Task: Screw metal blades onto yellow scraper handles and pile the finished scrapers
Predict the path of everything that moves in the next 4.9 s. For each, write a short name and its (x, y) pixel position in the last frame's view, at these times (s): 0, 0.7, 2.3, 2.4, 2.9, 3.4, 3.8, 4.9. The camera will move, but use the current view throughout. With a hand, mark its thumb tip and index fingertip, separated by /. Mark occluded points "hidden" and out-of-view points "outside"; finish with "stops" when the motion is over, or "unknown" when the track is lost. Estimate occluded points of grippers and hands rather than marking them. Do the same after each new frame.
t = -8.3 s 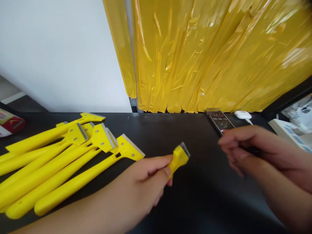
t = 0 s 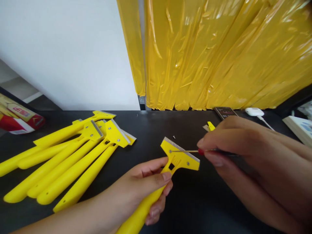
yellow scraper handle: (151, 198) (154, 207) (151, 204) (153, 205) (151, 204) (148, 176) (150, 167) hidden
yellow scraper handle: (77, 169) (77, 169) (77, 169) (77, 169) (77, 169) (77, 169) (77, 169) (14, 199)
small red and black screwdriver: (207, 152) (201, 165) (209, 159) (209, 160) (207, 159) (220, 150) (224, 181) hidden
yellow clamp plate: hidden hidden hidden hidden hidden hidden (170, 151) (203, 130)
left hand: (175, 174)/(171, 180) (183, 182)/(173, 191) (180, 179)/(175, 189) (180, 178)/(176, 188) (179, 180)/(173, 187) (168, 172)/(172, 154) (155, 169)/(157, 148) (126, 168)/(127, 152)
right hand: (215, 152)/(204, 152) (217, 167)/(203, 176) (214, 162)/(200, 149) (214, 163)/(200, 152) (210, 163)/(196, 155) (197, 153)/(200, 153) (176, 162)/(187, 163) unknown

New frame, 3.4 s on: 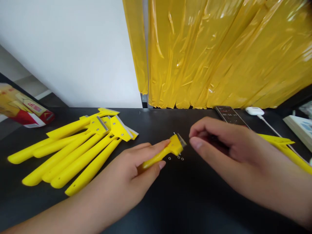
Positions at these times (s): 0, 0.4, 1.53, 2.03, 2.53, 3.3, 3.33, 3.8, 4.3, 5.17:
yellow scraper handle: (149, 162) (150, 157) hidden (260, 146) stops
yellow scraper handle: (86, 159) (86, 159) (73, 156) (92, 151) (140, 197) (147, 185) (147, 185) (147, 186) (145, 191) (145, 192)
small red and black screwdriver: (214, 141) (218, 170) hidden hidden hidden (215, 159) (215, 158) (216, 160) (212, 156) (210, 156)
yellow clamp plate: hidden (170, 144) (202, 126) stops
metal scraper blade: hidden hidden hidden hidden (172, 134) (171, 140) stops
left hand: (167, 161)/(171, 147) (155, 160)/(157, 143) (130, 157)/(130, 145) (107, 146)/(107, 141) (165, 156)/(160, 164) (165, 158)/(160, 169) (165, 158)/(160, 169) (165, 157)/(161, 167) (166, 158)/(162, 169) (166, 159)/(162, 170)
right hand: (193, 143)/(197, 145) (174, 152)/(185, 155) unknown

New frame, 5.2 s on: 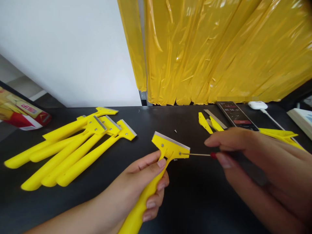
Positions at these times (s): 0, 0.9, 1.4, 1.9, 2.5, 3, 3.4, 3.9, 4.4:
yellow scraper handle: (147, 194) (147, 194) (147, 192) (148, 192) (150, 202) (146, 200) (146, 197) stops
small red and black screwdriver: (215, 156) (215, 154) (212, 156) (208, 158) (202, 162) (192, 145) (194, 141) (194, 145) (187, 147)
metal scraper blade: (172, 140) (173, 141) (171, 139) (172, 140) (179, 147) (181, 150) (179, 149) (179, 148) (174, 145)
left hand: (168, 159)/(164, 171) (169, 167)/(164, 170) (168, 166)/(163, 169) (170, 167)/(165, 171) (178, 175)/(168, 182) (174, 174)/(167, 176) (173, 173)/(165, 176) stops
right hand: (221, 164)/(208, 148) (216, 158)/(207, 146) (215, 160)/(203, 150) unknown

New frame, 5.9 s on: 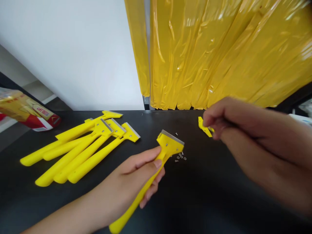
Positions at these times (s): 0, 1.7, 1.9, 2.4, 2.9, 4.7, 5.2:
yellow scraper handle: (144, 186) (147, 163) (146, 162) (152, 160) (148, 182) hidden outside
metal scraper blade: (173, 137) hidden (208, 130) stops
left hand: (165, 161)/(167, 167) (150, 171)/(174, 156) (149, 167)/(171, 155) (156, 172)/(174, 148) (168, 165)/(162, 140) (120, 143)/(113, 139) (120, 147)/(117, 147)

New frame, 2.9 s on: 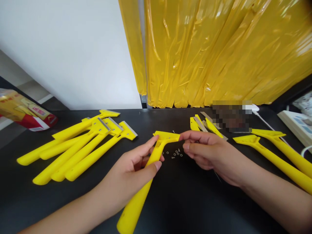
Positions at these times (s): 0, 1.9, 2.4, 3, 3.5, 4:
yellow scraper handle: (145, 179) hidden (298, 167) stops
yellow scraper handle: (83, 155) (80, 158) (82, 158) (121, 195) (131, 193) (131, 191)
small red and black screwdriver: (217, 175) hidden hidden (215, 139) (210, 156) (207, 156)
left hand: (163, 161)/(159, 138) (117, 142)/(110, 138) (116, 145)/(114, 145) (156, 152)/(154, 167) (157, 156)/(153, 167) (157, 154)/(153, 165)

